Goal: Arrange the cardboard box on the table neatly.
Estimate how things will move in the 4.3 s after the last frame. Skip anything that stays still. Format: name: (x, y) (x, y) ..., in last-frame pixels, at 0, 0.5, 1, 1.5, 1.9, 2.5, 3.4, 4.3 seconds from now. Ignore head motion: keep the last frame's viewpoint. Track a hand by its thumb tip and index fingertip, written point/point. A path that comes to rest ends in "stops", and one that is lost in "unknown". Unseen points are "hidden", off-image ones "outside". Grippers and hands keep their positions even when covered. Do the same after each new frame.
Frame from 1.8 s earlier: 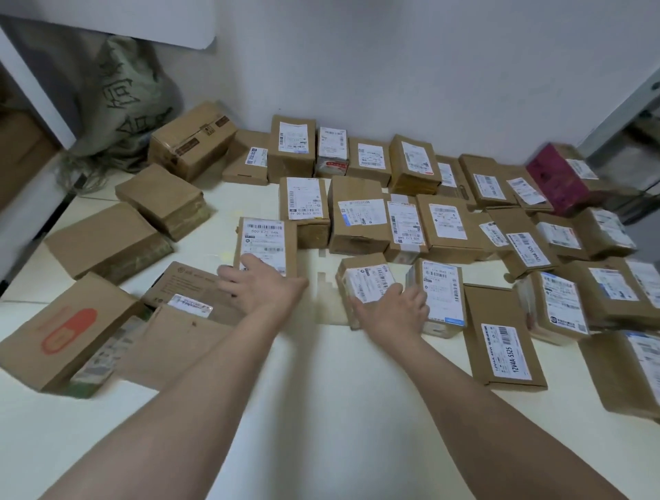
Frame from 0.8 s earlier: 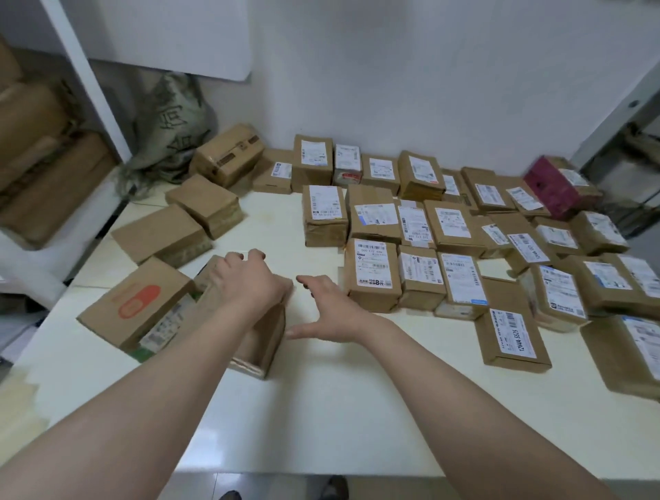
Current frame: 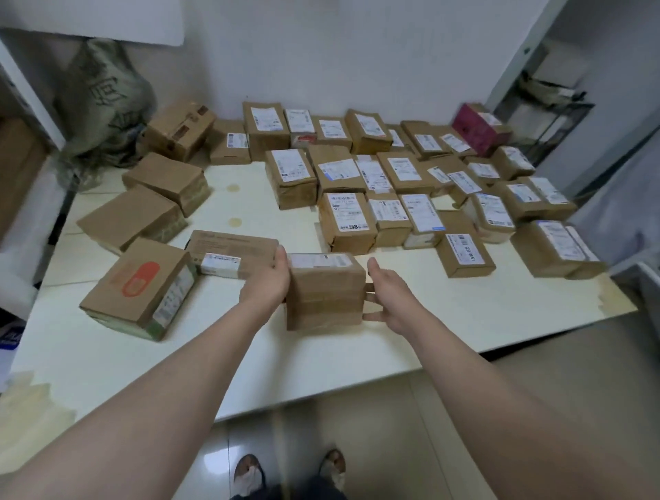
large taped brown box with long label: (325, 291) (357, 310) (390, 267) (398, 266) stops
long flat box with small label: (232, 255) (232, 255) (232, 255) (242, 253) (240, 246) (283, 232) (296, 199) (296, 199)
box with red logo and green tape: (141, 288) (141, 288) (141, 288) (141, 288) (185, 275) (246, 246) (276, 242) (276, 242)
oblong brown box with taped-over label: (132, 219) (132, 219) (132, 219) (132, 219) (132, 219) (132, 219) (135, 222) (131, 235)
small brown box with handwritten label: (167, 181) (167, 181) (167, 181) (167, 181) (167, 181) (167, 181) (169, 180) (186, 191)
left hand: (281, 240)/(289, 267) (337, 285)/(335, 283) (385, 269)/(363, 242) (238, 256)/(209, 220) (208, 259)/(185, 224) (226, 211)/(208, 218) (170, 206)/(143, 181) (143, 214)/(115, 193)
right hand: (371, 256)/(355, 274) (377, 301)/(389, 292) (420, 267)/(432, 281) (273, 262)/(280, 241) (249, 271)/(266, 245) (292, 237)/(301, 228) (194, 185)/(191, 161) (178, 198)/(191, 178)

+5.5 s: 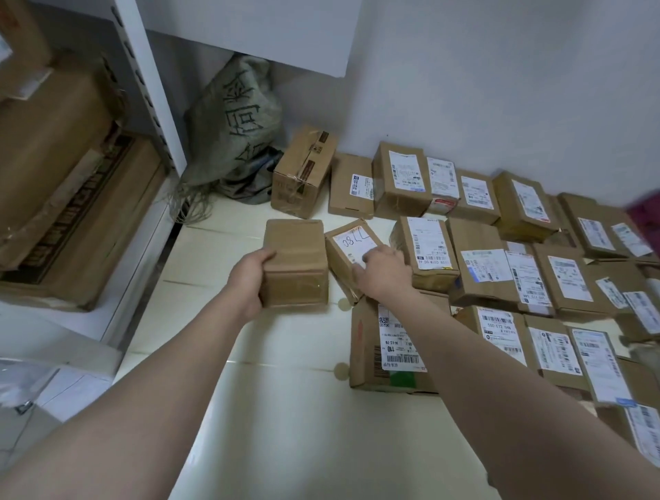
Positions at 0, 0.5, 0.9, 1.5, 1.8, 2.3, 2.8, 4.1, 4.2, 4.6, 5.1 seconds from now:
oblong brown box with taped-over label: (295, 263) (312, 262) (334, 259) stops
small brown box with handwritten label: (356, 256) (355, 246) (376, 262) (381, 266) stops
brown box with black printed strip: (303, 170) (303, 170) (303, 170) (305, 159) (300, 159) (296, 168) (288, 173) (300, 381) (292, 387) (321, 391) (329, 371)
small flat box with small label: (352, 185) (352, 185) (352, 185) (351, 179) (347, 184) (347, 175) (347, 181) (381, 243) stops
left hand: (276, 253)/(284, 254) (290, 242)/(282, 244) (317, 224)/(295, 219) (318, 187)/(293, 155) (313, 187)/(287, 155) (313, 188)/(282, 162) (301, 190)/(269, 165) (326, 397)/(257, 382) (353, 417)/(273, 375) (294, 428)/(300, 419) (302, 411)/(306, 383)
right hand: (356, 260)/(364, 256) (351, 247)/(351, 233) (380, 234)/(382, 238) (323, 201)/(351, 189) (319, 212)/(356, 191) (328, 200)/(331, 189) (349, 201)/(352, 201) (350, 434)/(340, 394) (353, 442)/(338, 398) (372, 429)/(372, 389) (391, 407)/(386, 369)

